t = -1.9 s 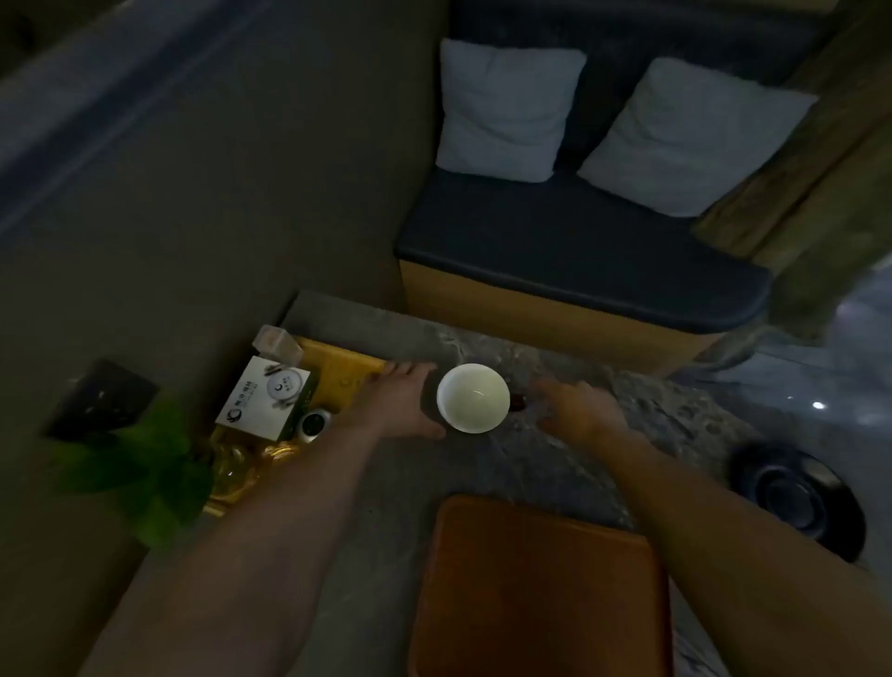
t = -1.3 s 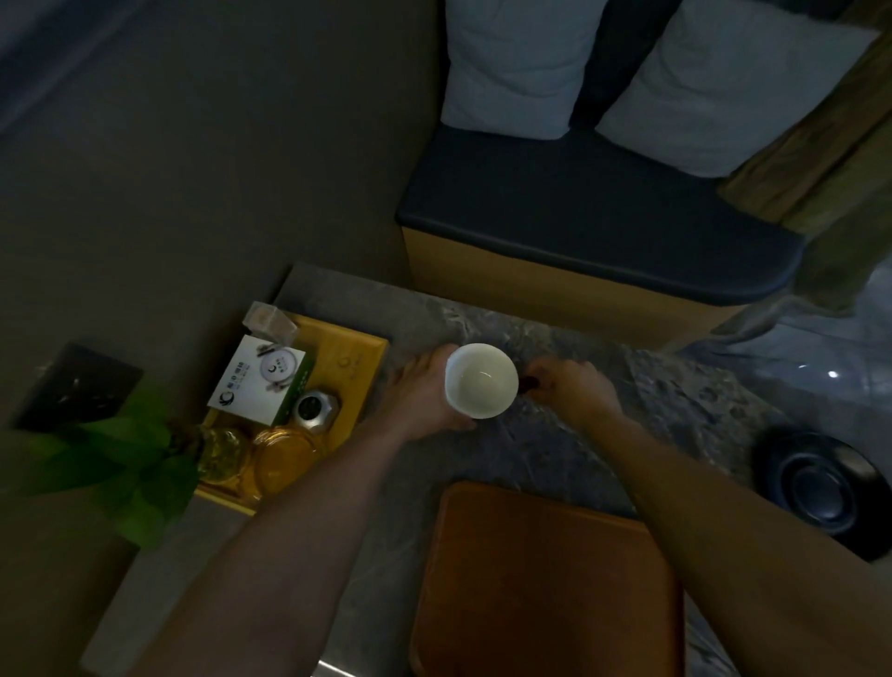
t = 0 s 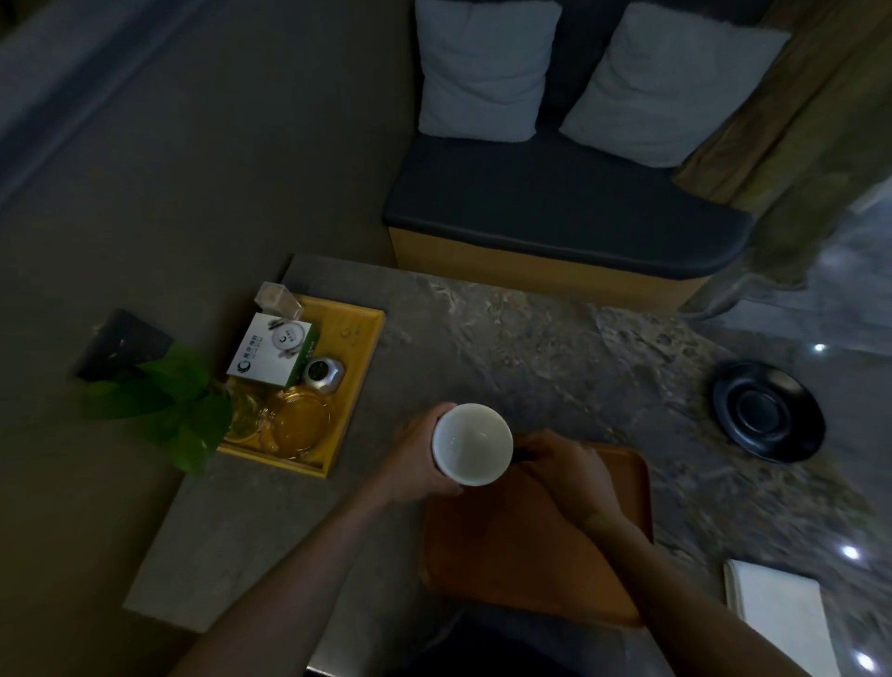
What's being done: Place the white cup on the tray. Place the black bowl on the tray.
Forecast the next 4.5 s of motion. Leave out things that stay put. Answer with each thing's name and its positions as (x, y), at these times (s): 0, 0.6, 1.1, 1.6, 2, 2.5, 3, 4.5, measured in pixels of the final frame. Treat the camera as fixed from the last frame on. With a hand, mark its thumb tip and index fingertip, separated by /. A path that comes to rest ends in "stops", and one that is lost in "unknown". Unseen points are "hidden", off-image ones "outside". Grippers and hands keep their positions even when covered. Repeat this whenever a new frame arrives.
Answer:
left hand: (471, 491)/(456, 406) (462, 493)/(459, 409) (457, 494)/(458, 415) (441, 498)/(423, 451) (453, 567)/(456, 542) (642, 674)/(623, 605) (681, 601)/(665, 553) (722, 441)/(704, 366)
right hand: (517, 460)/(511, 448) (516, 485)/(513, 468) (515, 487)/(513, 470) (525, 496)/(538, 485) (659, 602)/(665, 598) outside outside (798, 473)/(829, 405)

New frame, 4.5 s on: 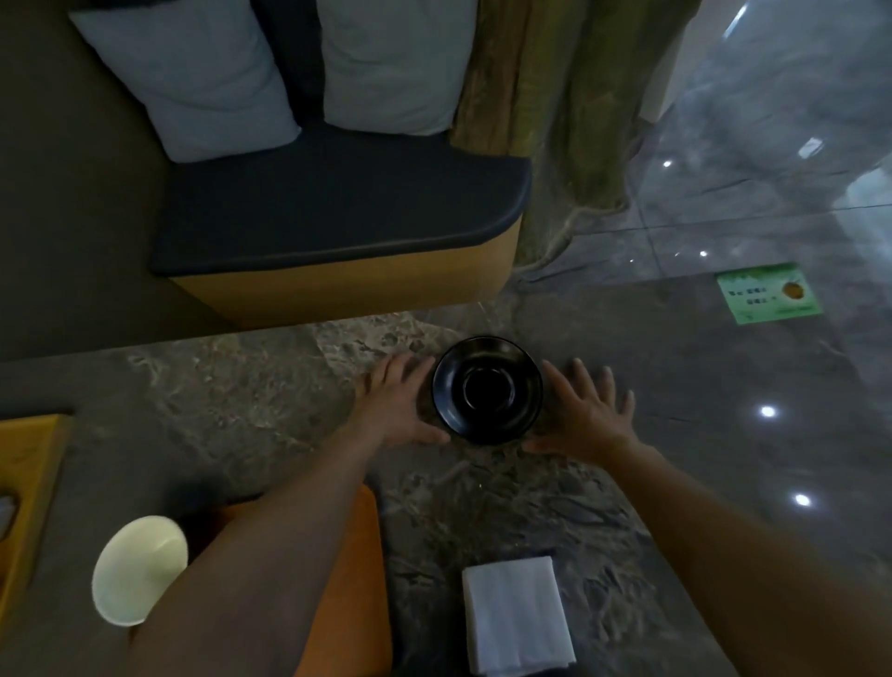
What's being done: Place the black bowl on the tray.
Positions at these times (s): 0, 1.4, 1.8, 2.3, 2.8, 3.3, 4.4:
shallow black bowl: (488, 389) (475, 448) (419, 546) (313, 626) (283, 640) (299, 615) (295, 600)
left hand: (447, 437)/(429, 357) (461, 524)/(401, 408) (410, 635)/(333, 508) outside/(235, 590) outside/(220, 593) outside/(232, 579) (283, 668)/(232, 568)
right hand: (521, 445)/(545, 361) (515, 507)/(530, 390) (477, 617)/(474, 461) outside/(373, 529) outside/(349, 562) (342, 673)/(359, 549) (332, 654)/(355, 535)

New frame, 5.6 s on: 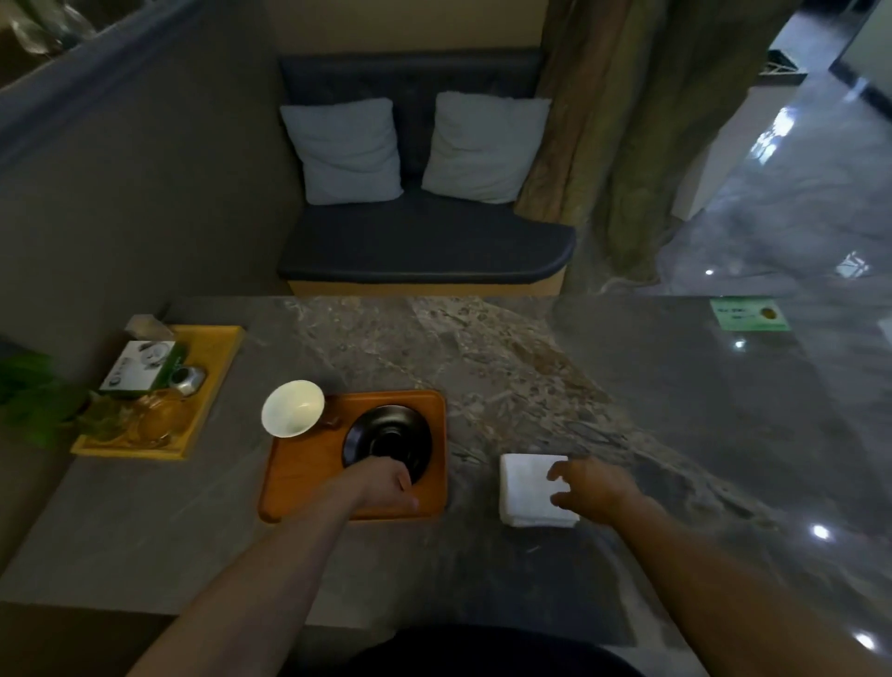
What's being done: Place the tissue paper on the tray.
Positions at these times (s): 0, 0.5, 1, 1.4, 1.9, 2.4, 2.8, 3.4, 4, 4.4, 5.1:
folded white tissue paper: (537, 490) (537, 490) (537, 490) (538, 490) (548, 479) (560, 470) (515, 481) (366, 480) (286, 488) (274, 492) (293, 477)
left hand: (420, 503)/(413, 490) (490, 490)/(483, 474) (516, 480)/(505, 449) (513, 476)/(510, 449) (527, 468)/(518, 453) (525, 445)/(514, 433) (481, 458)/(471, 440) (331, 459)/(329, 444) (258, 483)/(261, 451) (247, 491)/(252, 458) (277, 483)/(265, 449)
right hand: (552, 494)/(548, 473) (607, 500)/(601, 484) (564, 491)/(560, 441) (561, 492)/(556, 444) (570, 484)/(577, 469) (587, 442)/(593, 427) (541, 451)/(549, 433) (400, 452)/(407, 435) (318, 470)/(326, 448) (305, 475)/(312, 453) (315, 478)/(333, 444)

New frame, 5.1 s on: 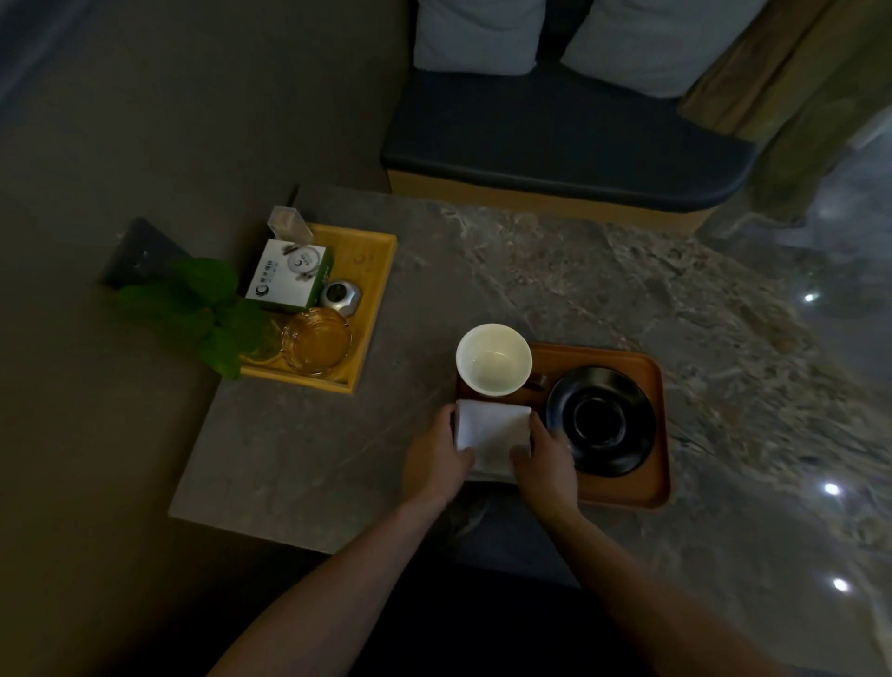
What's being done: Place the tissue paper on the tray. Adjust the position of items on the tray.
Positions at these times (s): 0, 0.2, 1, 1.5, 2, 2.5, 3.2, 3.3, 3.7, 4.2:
left hand: (475, 444)/(452, 400) (478, 441)/(456, 399) (458, 473)/(464, 426) (457, 477)/(464, 431) (462, 482)/(466, 434) (451, 392)/(453, 322) (476, 394)/(477, 319) (478, 395)/(477, 321) (485, 401)/(478, 324) (489, 399)/(483, 323)
right hand: (520, 445)/(534, 406) (515, 448)/(531, 403) (522, 490)/(516, 436) (525, 492)/(515, 447) (520, 487)/(516, 446) (543, 390)/(545, 359) (541, 382)/(532, 363) (544, 380)/(535, 362) (549, 373)/(543, 359) (550, 371)/(541, 358)

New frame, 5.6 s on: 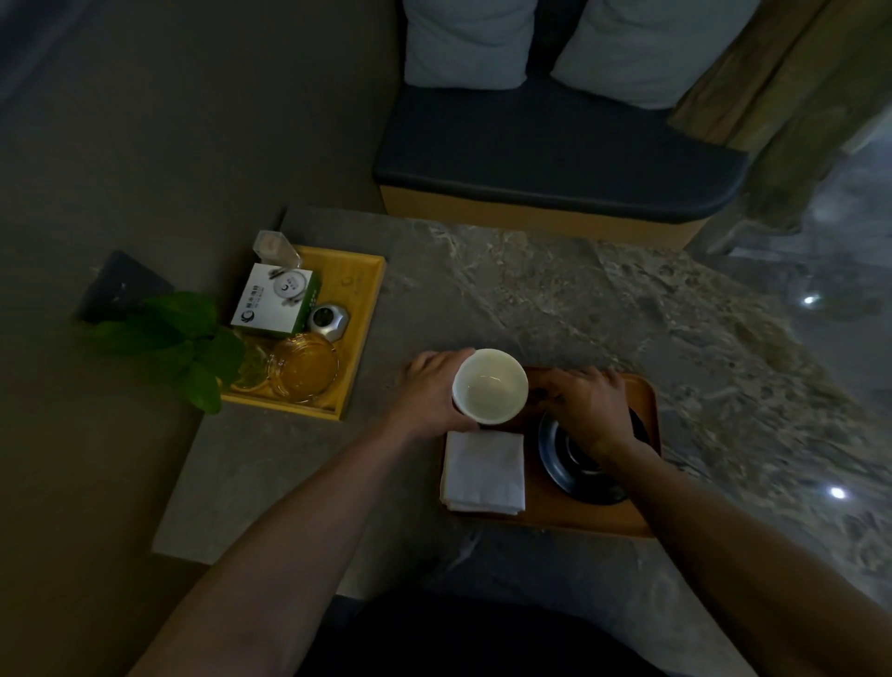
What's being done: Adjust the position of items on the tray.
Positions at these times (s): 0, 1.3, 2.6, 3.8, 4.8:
shallow black bowl: (585, 461) (623, 447) (614, 453) (605, 452) (596, 453)
left hand: (479, 426)/(473, 348) (559, 495)/(529, 418) (564, 496)/(532, 418) (562, 494)/(532, 416) (486, 499)/(473, 445)
right hand: (542, 395)/(535, 380) (630, 493)/(655, 412) (626, 499)/(651, 422) (629, 499)/(651, 423) (584, 517)/(597, 464)

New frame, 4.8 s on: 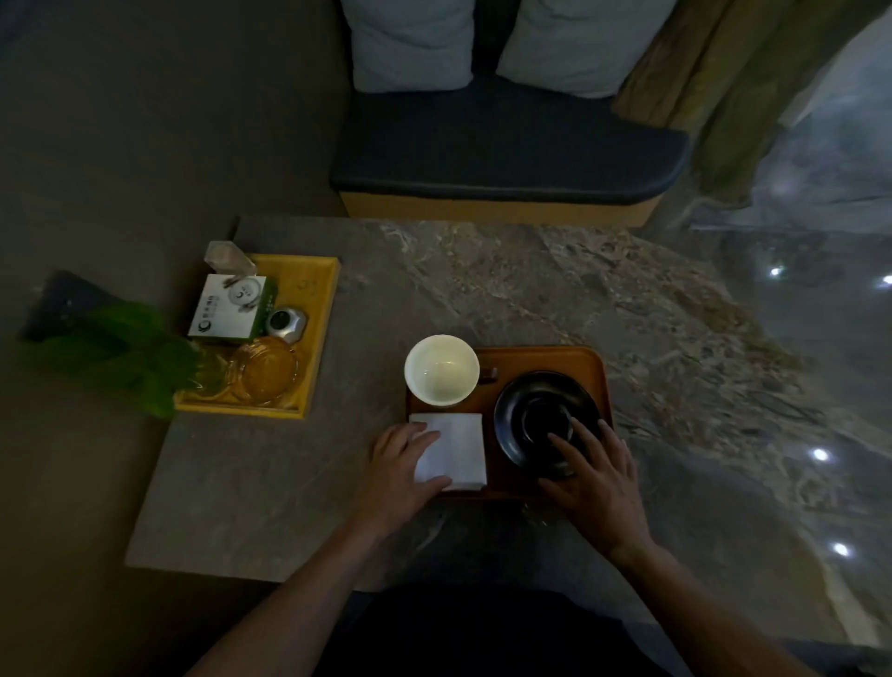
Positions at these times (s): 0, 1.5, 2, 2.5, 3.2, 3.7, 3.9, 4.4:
folded white tissue paper: (452, 449) (434, 450) (434, 451) (433, 450) (432, 451) stops
left hand: (447, 477)/(433, 428) (423, 485)/(424, 432) (426, 487)/(427, 426) (425, 483)/(428, 425) (424, 487)/(427, 427) stops
right hand: (541, 484)/(550, 433) (470, 479)/(461, 419) (473, 483)/(465, 420) (472, 482)/(463, 416) (470, 483)/(463, 418) (469, 487)/(463, 423) stops

